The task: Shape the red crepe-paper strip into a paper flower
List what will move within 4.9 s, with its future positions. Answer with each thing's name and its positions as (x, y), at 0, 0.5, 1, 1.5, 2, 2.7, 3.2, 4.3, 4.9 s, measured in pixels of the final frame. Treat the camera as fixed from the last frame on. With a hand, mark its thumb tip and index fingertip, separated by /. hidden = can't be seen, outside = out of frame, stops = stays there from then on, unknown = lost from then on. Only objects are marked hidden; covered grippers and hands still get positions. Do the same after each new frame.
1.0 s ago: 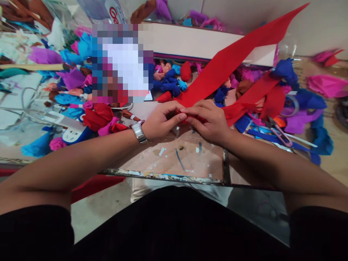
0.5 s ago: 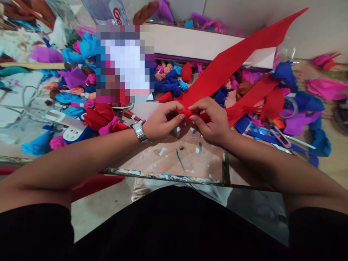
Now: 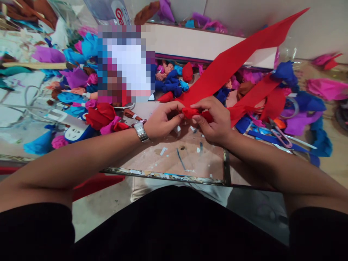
red crepe-paper strip with rolled end: (189, 112) (189, 114) (190, 116) (189, 117) (189, 114) (189, 115) (188, 115) (186, 117) (187, 121)
left hand: (189, 117)/(185, 118) (189, 116)/(185, 116) (192, 117)/(182, 115) (190, 116)/(183, 116) (186, 116)/(180, 117) (187, 113)/(180, 115) (182, 111)/(178, 114) (187, 107)/(180, 116) (190, 112)/(179, 121)
right hand: (193, 118)/(191, 109) (189, 122)/(191, 113) (186, 126)/(191, 116) (185, 127)/(188, 117) (190, 121)/(192, 114) (191, 122)/(191, 115) (194, 122)/(193, 113) (189, 126)/(187, 117) (188, 129)/(186, 119)

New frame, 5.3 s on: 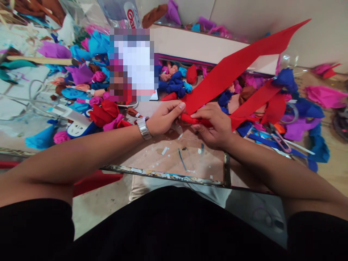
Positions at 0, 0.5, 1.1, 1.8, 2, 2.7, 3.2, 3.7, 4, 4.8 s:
red crepe-paper strip with rolled end: (189, 119) (189, 118) (190, 117) (188, 119) (188, 120) (190, 118) (194, 119) (196, 121) stops
left hand: (190, 104)/(182, 117) (193, 108)/(182, 119) (191, 110)/(185, 118) (187, 121)/(191, 118) (187, 124)/(192, 120) (184, 107)/(188, 113) (194, 118)/(187, 120) (195, 122)/(190, 121) (196, 125)/(190, 124) (195, 127)/(188, 125)

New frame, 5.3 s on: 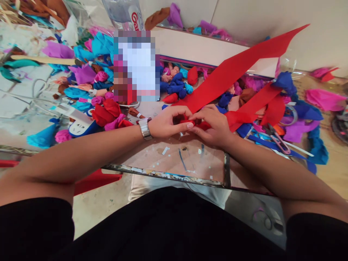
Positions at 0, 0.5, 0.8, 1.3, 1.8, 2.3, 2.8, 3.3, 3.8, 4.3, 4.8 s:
left hand: (196, 129)/(190, 125) (196, 126)/(189, 124) (196, 126)/(187, 125) (196, 125)/(187, 125) (196, 120)/(188, 123) (196, 123)/(189, 122) (195, 117)/(189, 122) (195, 121)/(189, 119) (196, 123)/(188, 120) stops
right hand: (187, 130)/(190, 122) (187, 129)/(187, 122) (188, 129)/(187, 122) (188, 129)/(187, 122) (190, 125)/(186, 114) (189, 126)/(188, 119) (192, 125)/(188, 115) (194, 123)/(187, 115) (194, 123)/(187, 118) stops

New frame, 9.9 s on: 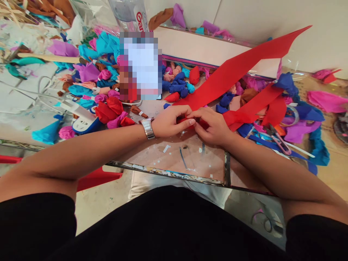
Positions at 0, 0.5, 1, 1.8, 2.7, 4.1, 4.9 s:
left hand: (198, 122)/(187, 123) (198, 118)/(190, 120) (198, 118)/(189, 123) (198, 119)/(185, 124) (198, 121)/(185, 126) (197, 121)/(185, 126) (197, 115)/(184, 123)
right hand: (193, 124)/(188, 120) (193, 123)/(188, 115) (195, 121)/(193, 115) (194, 123)/(191, 115) (191, 125)/(190, 119) (191, 125)/(189, 119) (194, 122)/(191, 114)

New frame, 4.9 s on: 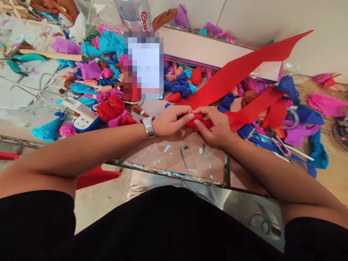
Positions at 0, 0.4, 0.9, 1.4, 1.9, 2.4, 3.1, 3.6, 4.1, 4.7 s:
left hand: (199, 116)/(186, 124) (199, 115)/(187, 123) (200, 119)/(193, 120) (200, 122)/(192, 121) (201, 122)/(191, 122) (200, 123)/(188, 124) (199, 118)/(192, 120) (199, 118)/(193, 120) (197, 112)/(193, 117) (196, 108)/(193, 111)
right hand: (195, 122)/(193, 115) (197, 122)/(192, 112) (195, 123)/(192, 114) (194, 123)/(190, 116) (194, 125)/(189, 118) (193, 126)/(188, 120) (194, 123)/(191, 111) (195, 122)/(192, 113) (195, 124)/(197, 115) (194, 125)/(199, 117)

